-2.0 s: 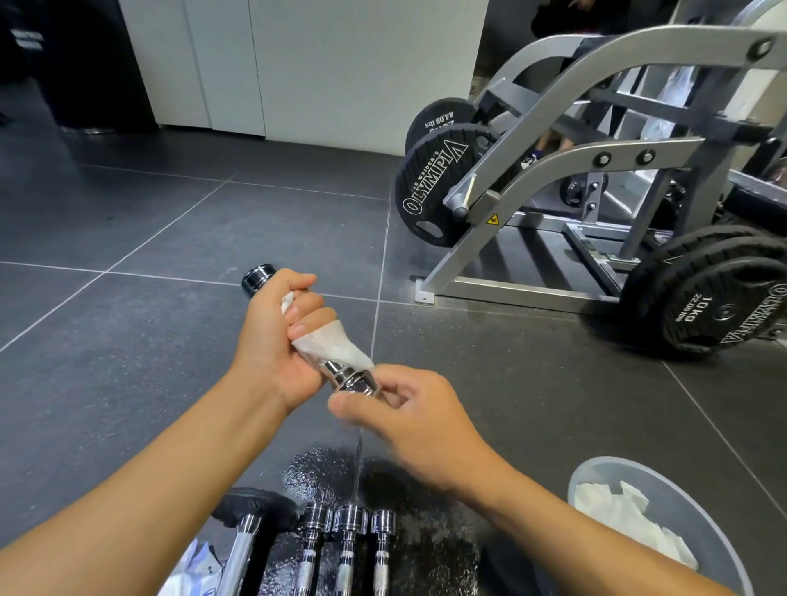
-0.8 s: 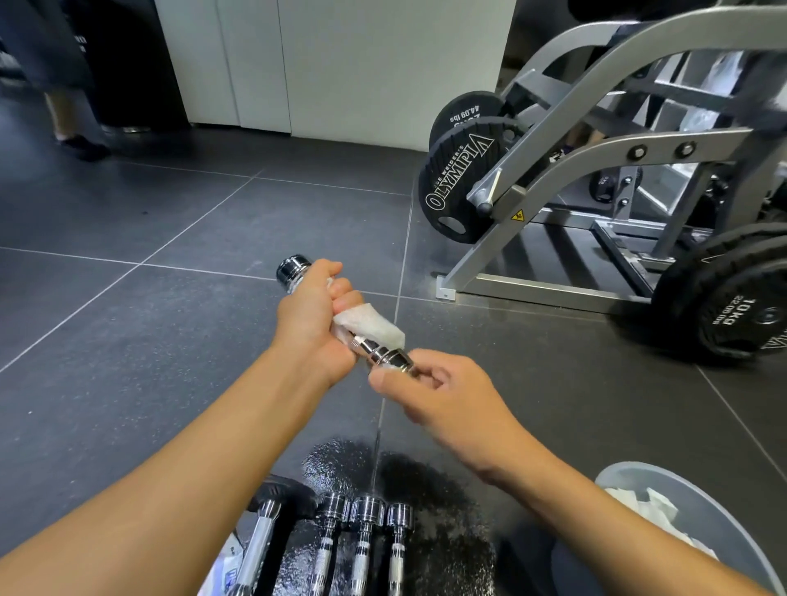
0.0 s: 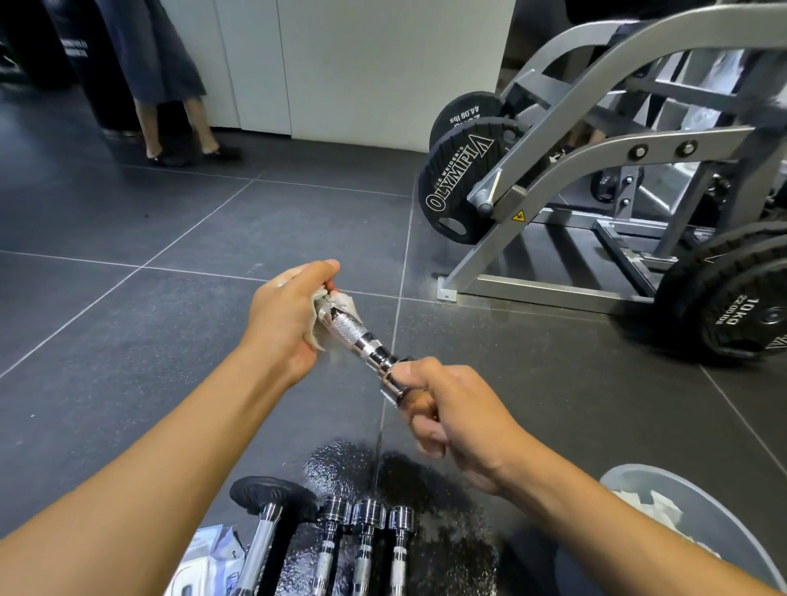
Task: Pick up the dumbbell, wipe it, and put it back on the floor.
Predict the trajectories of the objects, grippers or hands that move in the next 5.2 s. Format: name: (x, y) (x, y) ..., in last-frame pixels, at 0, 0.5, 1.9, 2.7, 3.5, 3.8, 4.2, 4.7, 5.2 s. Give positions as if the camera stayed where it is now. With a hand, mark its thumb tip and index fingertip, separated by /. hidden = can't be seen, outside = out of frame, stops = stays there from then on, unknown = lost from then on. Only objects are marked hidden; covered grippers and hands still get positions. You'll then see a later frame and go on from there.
small chrome dumbbell: (353, 334) (372, 344) (383, 364) (397, 335) (345, 335) (340, 328) (346, 322) (345, 324) (355, 321)
white wet wipe: (330, 316) (325, 375) (309, 414) (355, 355) (342, 325) (356, 326) (363, 322) stops
left hand: (338, 267)/(324, 279) (347, 296)/(362, 313) (352, 332)/(354, 372) (336, 279)/(351, 324) (307, 275)/(331, 298) (353, 280)/(335, 308) (375, 286)/(347, 318) (370, 291)/(357, 320) (361, 283)/(365, 307)
right hand: (390, 371)/(406, 407) (407, 350)/(438, 369) (419, 339)/(436, 355) (446, 320)/(446, 331) (382, 350)/(380, 372) (390, 333)/(359, 376) (397, 329)/(379, 378) (360, 368)/(397, 369) (368, 360)/(397, 369)

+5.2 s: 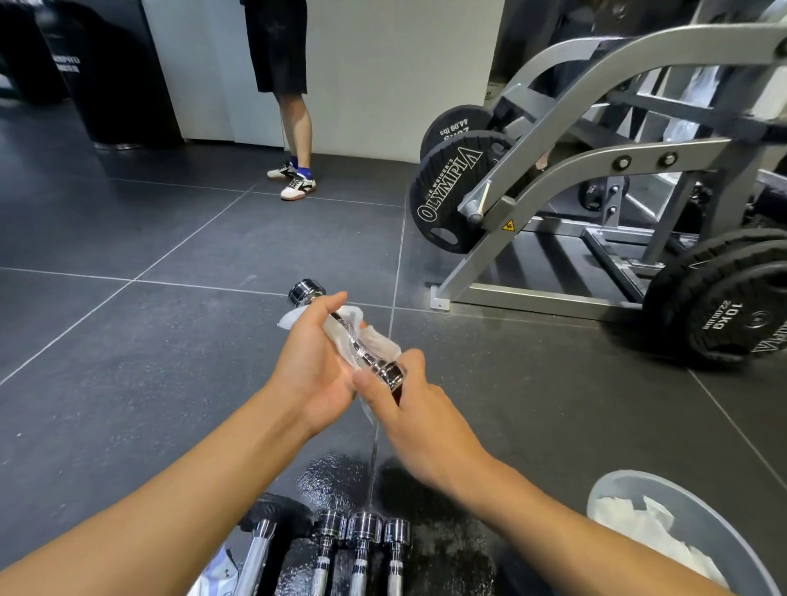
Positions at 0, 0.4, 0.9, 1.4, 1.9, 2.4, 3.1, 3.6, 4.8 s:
small chrome dumbbell: (347, 335) (351, 340) (345, 337) (351, 337) (380, 375) (379, 427) (404, 399) (434, 347) (393, 362)
white wet wipe: (359, 338) (357, 342) (356, 345) (354, 342) (375, 384) (373, 437) (354, 421) (364, 376) (349, 392)
left hand: (353, 297)/(357, 321) (363, 301)/(358, 328) (351, 299)/(348, 321) (367, 309)/(363, 335) (406, 318)/(415, 377) (408, 344)/(431, 425) (374, 323)/(408, 381) (346, 370)/(399, 348) (367, 344)/(362, 351)
right hand: (360, 374)/(390, 381) (360, 374)/(395, 385) (361, 364)/(391, 394) (369, 358)/(376, 397) (406, 321)/(409, 367) (414, 364)/(421, 383) (461, 352)/(446, 370) (491, 335)/(484, 335) (453, 334)/(443, 345)

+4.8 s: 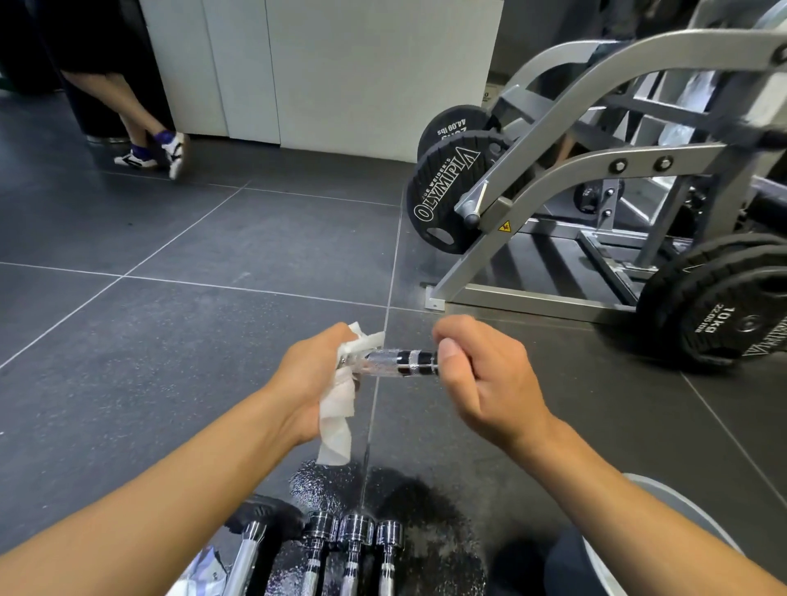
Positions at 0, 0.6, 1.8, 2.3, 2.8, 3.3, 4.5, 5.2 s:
small chrome dumbbell: (387, 362) (394, 362) (380, 374) (418, 376) (410, 400) (428, 399) (418, 593) outside
white wet wipe: (342, 393) (339, 364) (310, 403) (376, 337) (321, 476) (381, 469) (357, 452) (353, 447)
left hand: (361, 344)/(355, 351) (345, 318)/(360, 327) (340, 359)/(345, 365) (376, 326)/(352, 347) (401, 441)/(389, 442) (424, 389)/(432, 408) (360, 438)/(364, 442) (354, 441)/(365, 438)
right hand: (450, 335)/(439, 347) (451, 358)/(444, 372) (444, 337)/(441, 355) (449, 369)/(445, 389) (452, 301)/(455, 322) (420, 335)/(435, 355) (417, 582)/(416, 581) (415, 588)/(414, 590)

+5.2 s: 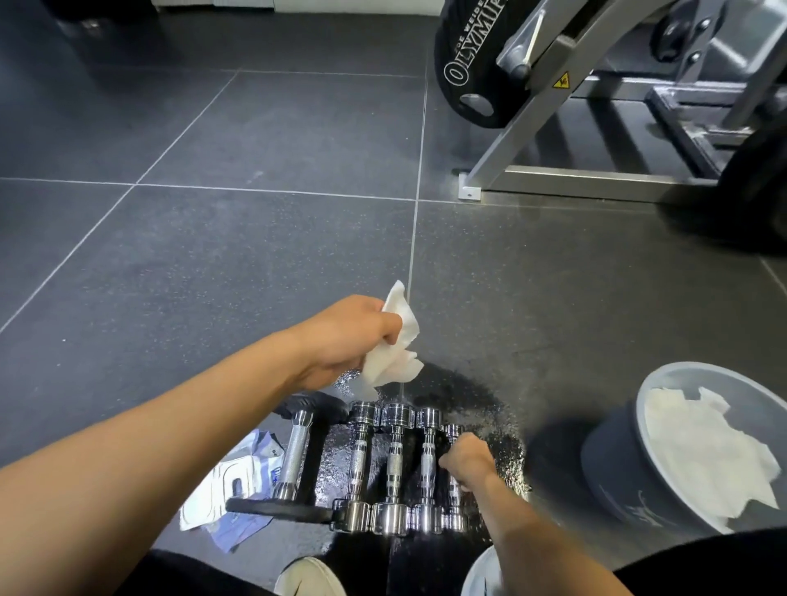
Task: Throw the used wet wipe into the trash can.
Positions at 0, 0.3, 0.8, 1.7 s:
white wet wipe: (391, 344) (388, 320) (418, 262) outside
left hand: (391, 338)/(403, 335) (383, 293)/(397, 299) (413, 257)/(429, 260) outside
right hand: (457, 464)/(456, 465) (422, 350)/(415, 361) (442, 268)/(443, 257) outside

